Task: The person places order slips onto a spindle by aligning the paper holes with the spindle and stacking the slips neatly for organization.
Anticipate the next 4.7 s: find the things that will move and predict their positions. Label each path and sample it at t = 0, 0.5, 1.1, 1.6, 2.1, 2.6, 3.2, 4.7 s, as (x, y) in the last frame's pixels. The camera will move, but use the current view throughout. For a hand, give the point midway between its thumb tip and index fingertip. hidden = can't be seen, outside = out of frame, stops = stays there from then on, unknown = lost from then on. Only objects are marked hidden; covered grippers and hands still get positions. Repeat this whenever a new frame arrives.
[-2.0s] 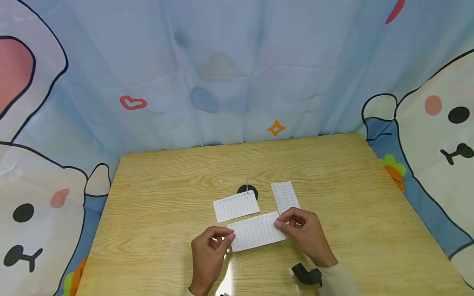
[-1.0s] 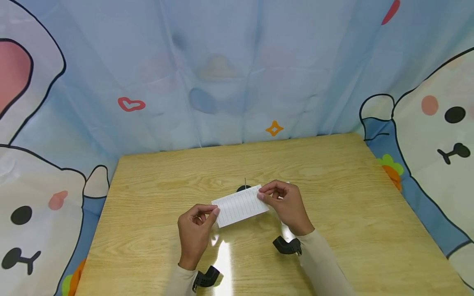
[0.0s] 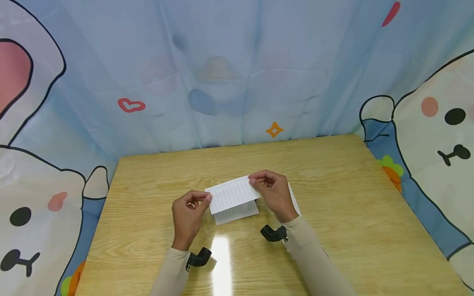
white lined order slip: (233, 195) (232, 194) (233, 195) (233, 196) (234, 199) (234, 203) (235, 206) (235, 208)
left hand: (225, 194) (225, 193) (225, 193) (226, 194) (227, 197) (228, 200) (229, 204) (230, 205)
right hand: (262, 178) (262, 179) (262, 179) (262, 181) (263, 184) (263, 189) (262, 193) (263, 193)

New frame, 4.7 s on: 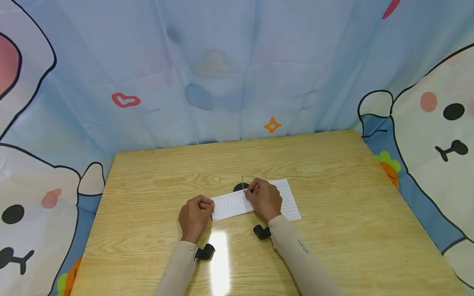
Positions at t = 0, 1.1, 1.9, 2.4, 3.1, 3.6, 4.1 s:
white lined order slip: (286, 199) (286, 199) (282, 201) (281, 200) (270, 200) (271, 203) (266, 208)
left hand: (227, 202) (238, 208) (273, 224) (279, 229) (275, 225) (272, 223) (266, 217)
right hand: (260, 189) (288, 185) (294, 183) (292, 180) (293, 182) (298, 185) (295, 191)

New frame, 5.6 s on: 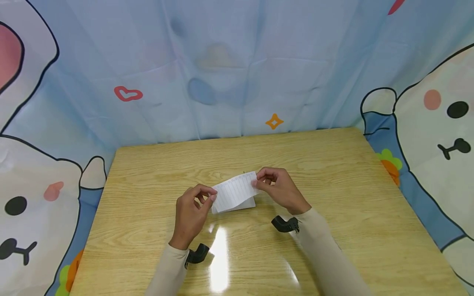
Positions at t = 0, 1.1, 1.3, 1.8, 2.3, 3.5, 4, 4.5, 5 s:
white lined order slip: (235, 192) (230, 185) (230, 183) (230, 182) (231, 183) (230, 182) (230, 185) (231, 187) (232, 191)
left hand: (230, 193) (223, 180) (222, 179) (223, 180) (223, 179) (222, 178) (223, 180) (224, 184) (226, 187)
right hand: (265, 182) (262, 175) (261, 174) (262, 173) (263, 174) (262, 172) (262, 176) stops

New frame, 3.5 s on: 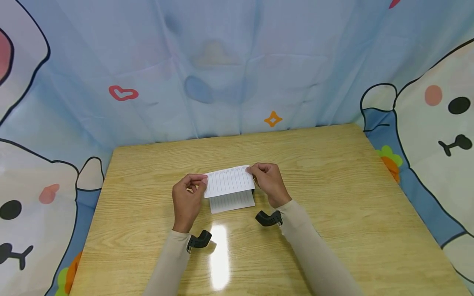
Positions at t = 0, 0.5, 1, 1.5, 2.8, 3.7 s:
white lined order slip: (229, 182) (229, 185) (230, 186) (231, 190) (232, 197) hidden
left hand: (221, 178) (221, 180) (223, 184) (224, 186) (227, 192) unknown
right hand: (261, 171) (261, 175) (261, 175) (261, 178) (261, 185) unknown

